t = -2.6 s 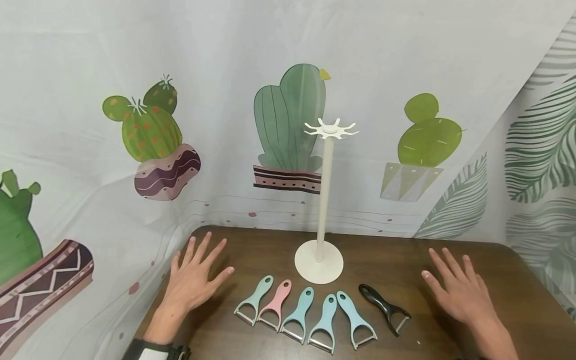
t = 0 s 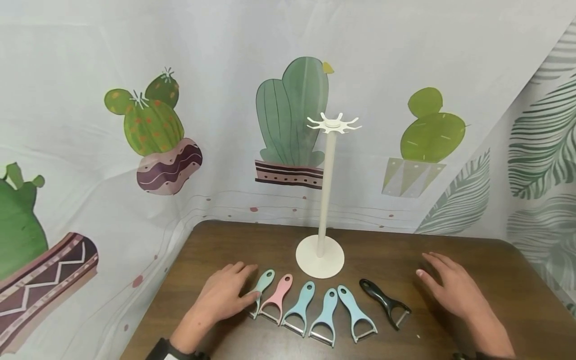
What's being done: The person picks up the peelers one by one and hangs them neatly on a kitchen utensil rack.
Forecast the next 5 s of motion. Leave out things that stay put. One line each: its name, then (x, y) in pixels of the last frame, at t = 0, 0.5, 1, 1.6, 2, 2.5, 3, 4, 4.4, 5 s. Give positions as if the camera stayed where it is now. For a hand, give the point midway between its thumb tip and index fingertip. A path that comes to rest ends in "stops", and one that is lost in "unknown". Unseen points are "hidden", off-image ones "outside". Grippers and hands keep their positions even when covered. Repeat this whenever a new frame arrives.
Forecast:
left hand: (254, 278) (257, 281) (255, 288) (252, 292) (248, 293) (248, 293) (249, 294) (254, 285) stops
right hand: (415, 262) (415, 263) (416, 264) (416, 264) (416, 264) (414, 263) (406, 253) (372, 234) (358, 229) (328, 223)

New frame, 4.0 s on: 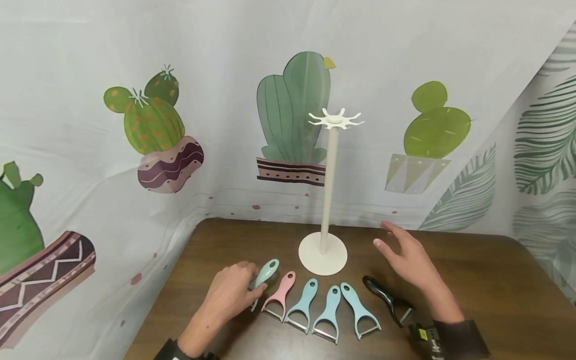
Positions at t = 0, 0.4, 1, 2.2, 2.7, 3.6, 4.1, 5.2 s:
mint green peeler: (260, 280) (261, 279) (263, 281) (266, 283) (268, 280) (275, 261) (279, 248) (288, 216)
left hand: (256, 283) (258, 282) (260, 283) (262, 286) (264, 284) (273, 263) (278, 249) (286, 219)
right hand: (375, 231) (361, 227) (331, 220) (313, 213) stops

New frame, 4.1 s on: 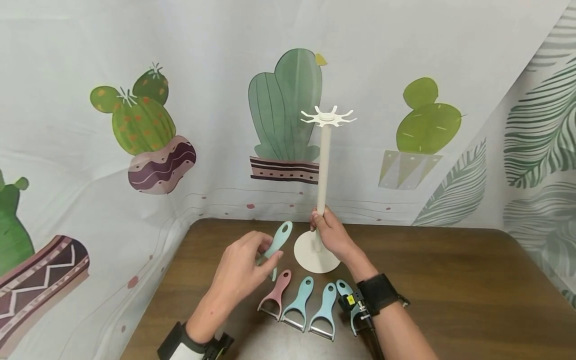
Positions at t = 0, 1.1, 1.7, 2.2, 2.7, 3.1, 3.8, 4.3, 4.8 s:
mint green peeler: (274, 247) (283, 214) (284, 201) (286, 190) (288, 175) (290, 165) (293, 150) (300, 143) (306, 146)
left hand: (273, 249) (280, 218) (281, 203) (284, 191) (286, 177) (288, 167) (292, 154) (297, 147) (303, 150)

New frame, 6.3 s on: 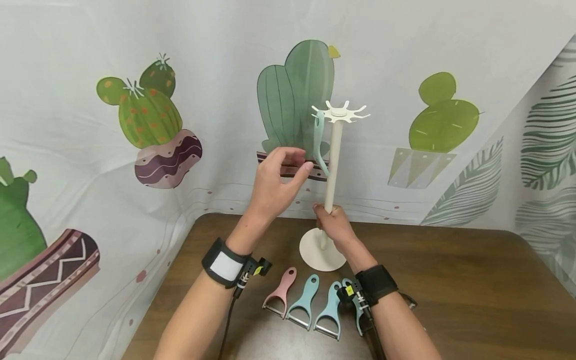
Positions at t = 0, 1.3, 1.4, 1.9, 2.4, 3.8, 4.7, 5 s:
pink peeler: (282, 291) (282, 291) (282, 291) (282, 291) (283, 288) (284, 285) (296, 254) (303, 244)
left hand: (303, 161) (294, 239) (293, 243) (288, 265) (282, 278) (282, 280) (293, 249) (300, 241)

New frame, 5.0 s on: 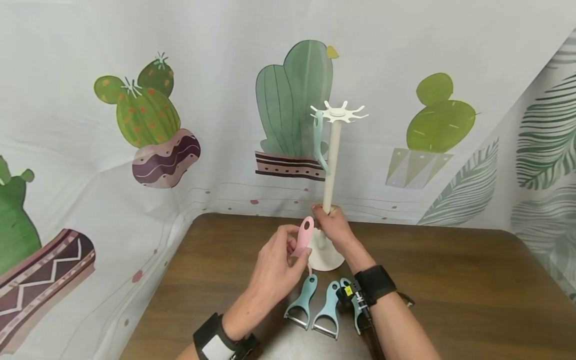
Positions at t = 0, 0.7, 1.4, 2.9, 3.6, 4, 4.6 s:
pink peeler: (301, 244) (306, 224) (311, 202) (319, 153) (324, 145) stops
left hand: (299, 240) (304, 220) (308, 197) (317, 149) (321, 142) (325, 144) (323, 151)

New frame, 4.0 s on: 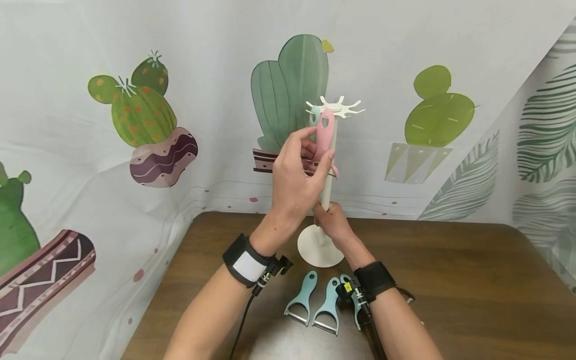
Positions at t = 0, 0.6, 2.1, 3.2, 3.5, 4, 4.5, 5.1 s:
left hand: (321, 141) (319, 147) (308, 206) (304, 264) (304, 274) (305, 282) (303, 288) (302, 288)

